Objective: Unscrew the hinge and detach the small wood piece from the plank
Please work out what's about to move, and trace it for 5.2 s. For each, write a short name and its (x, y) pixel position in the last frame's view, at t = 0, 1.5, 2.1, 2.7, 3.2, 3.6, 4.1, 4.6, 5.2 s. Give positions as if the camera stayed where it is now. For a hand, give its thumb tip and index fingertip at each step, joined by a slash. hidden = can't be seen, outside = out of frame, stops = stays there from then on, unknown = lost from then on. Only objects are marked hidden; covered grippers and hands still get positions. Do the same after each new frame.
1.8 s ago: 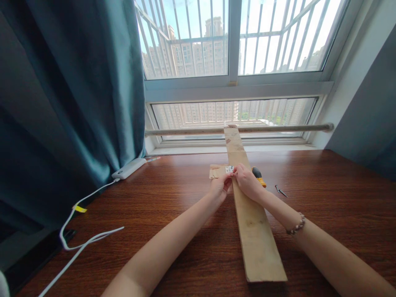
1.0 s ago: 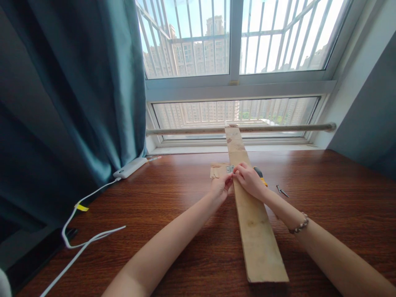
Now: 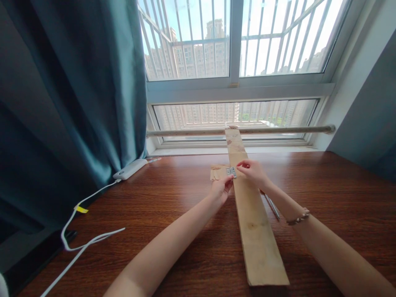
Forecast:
left hand: (234, 176)/(232, 171) (233, 176)/(231, 170) (232, 175)/(230, 170) (230, 175)/(228, 171) (232, 172)/(229, 169) (230, 169)/(227, 165) (229, 170)/(227, 166) (231, 170)/(228, 167) (224, 168)/(225, 165)
right hand: (238, 167)/(238, 168) (235, 166)/(235, 167) (233, 166)/(232, 166) (231, 167)/(229, 168) (231, 168)/(229, 167) (234, 165)/(230, 164) (232, 166)/(230, 168) stops

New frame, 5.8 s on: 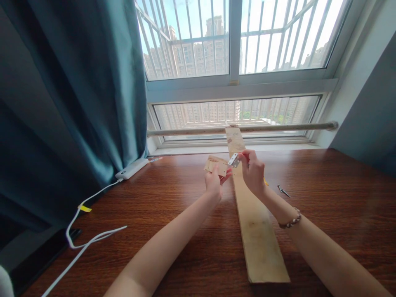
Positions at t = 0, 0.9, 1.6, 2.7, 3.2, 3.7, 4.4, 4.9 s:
small wood piece: (216, 166) (218, 163) (218, 162) (214, 158) (213, 161) (219, 167) (178, 190) (178, 203)
metal hinge: (235, 160) (231, 163) (232, 165) (227, 161) (226, 167) (229, 169) (184, 196) (176, 202)
single metal screw: hidden hidden hidden (230, 162) (232, 161) (234, 161) (285, 179) hidden
left hand: (219, 163)/(221, 164) (231, 166)/(227, 162) (230, 167)/(225, 162) (228, 165)/(225, 162) (230, 168)/(228, 166) (233, 174)/(229, 170) (181, 188)/(180, 186) (174, 191)/(175, 200)
right hand: (240, 157)/(239, 157) (232, 164)/(233, 165) (231, 166)/(232, 170) (231, 162)/(232, 161) (229, 165)/(231, 163) (237, 157)/(236, 157) (283, 180)/(287, 182) (276, 185)/(282, 187)

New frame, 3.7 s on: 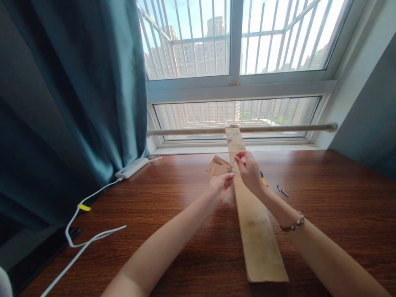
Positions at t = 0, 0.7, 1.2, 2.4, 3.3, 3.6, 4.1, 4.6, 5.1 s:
small wood piece: (219, 167) (182, 196) (181, 214) (189, 211) (188, 217) stops
metal hinge: (230, 169) (190, 205) (179, 215) hidden (190, 217) stops
bunch of screws: (282, 191) (282, 191) hidden hidden hidden (265, 194) (263, 201) (260, 210) (253, 207)
single metal screw: (234, 161) (284, 179) hidden hidden hidden hidden hidden hidden hidden
left hand: (233, 174)/(229, 170) (181, 188)/(180, 186) (174, 190)/(175, 200) (186, 195)/(188, 189) (181, 191)/(188, 184) (225, 192)/(228, 192) (259, 209)/(254, 208) (266, 209)/(258, 213) (262, 212)/(260, 217)
right hand: (237, 157)/(236, 157) (282, 180)/(286, 183) (276, 186)/(281, 187) (282, 188)/(284, 190) (278, 178)/(277, 176) (261, 187)/(262, 187) (252, 205)/(253, 201) (258, 189)/(255, 200) (259, 196)/(241, 189)

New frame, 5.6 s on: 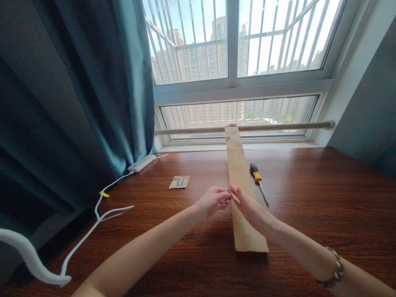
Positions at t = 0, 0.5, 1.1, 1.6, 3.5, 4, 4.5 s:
long wooden plank: (240, 186) (240, 186) (240, 186) (240, 186) hidden hidden (151, 168)
bunch of screws: (228, 195) hidden hidden (188, 179) stops
left hand: (232, 195)/(229, 200) (194, 182)/(193, 183) (187, 180)/(186, 180) (186, 182)/(186, 183) unknown
right hand: (238, 188)/(228, 183) (238, 188)/(228, 188) (238, 187)/(228, 189) (239, 187)/(228, 190) (249, 176)/(243, 182) (248, 176)/(252, 188) (259, 185)/(263, 188)

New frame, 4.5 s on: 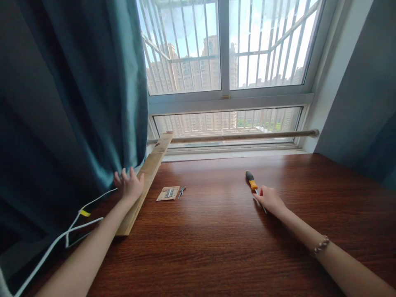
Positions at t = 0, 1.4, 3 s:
black and yellow screwdriver: (254, 186) (188, 195) (185, 195)
left hand: (145, 173)/(138, 169) (189, 196)/(186, 199) (188, 199)/(180, 198)
right hand: (256, 194)/(261, 197) (237, 197)/(238, 210) (235, 202)/(238, 214)

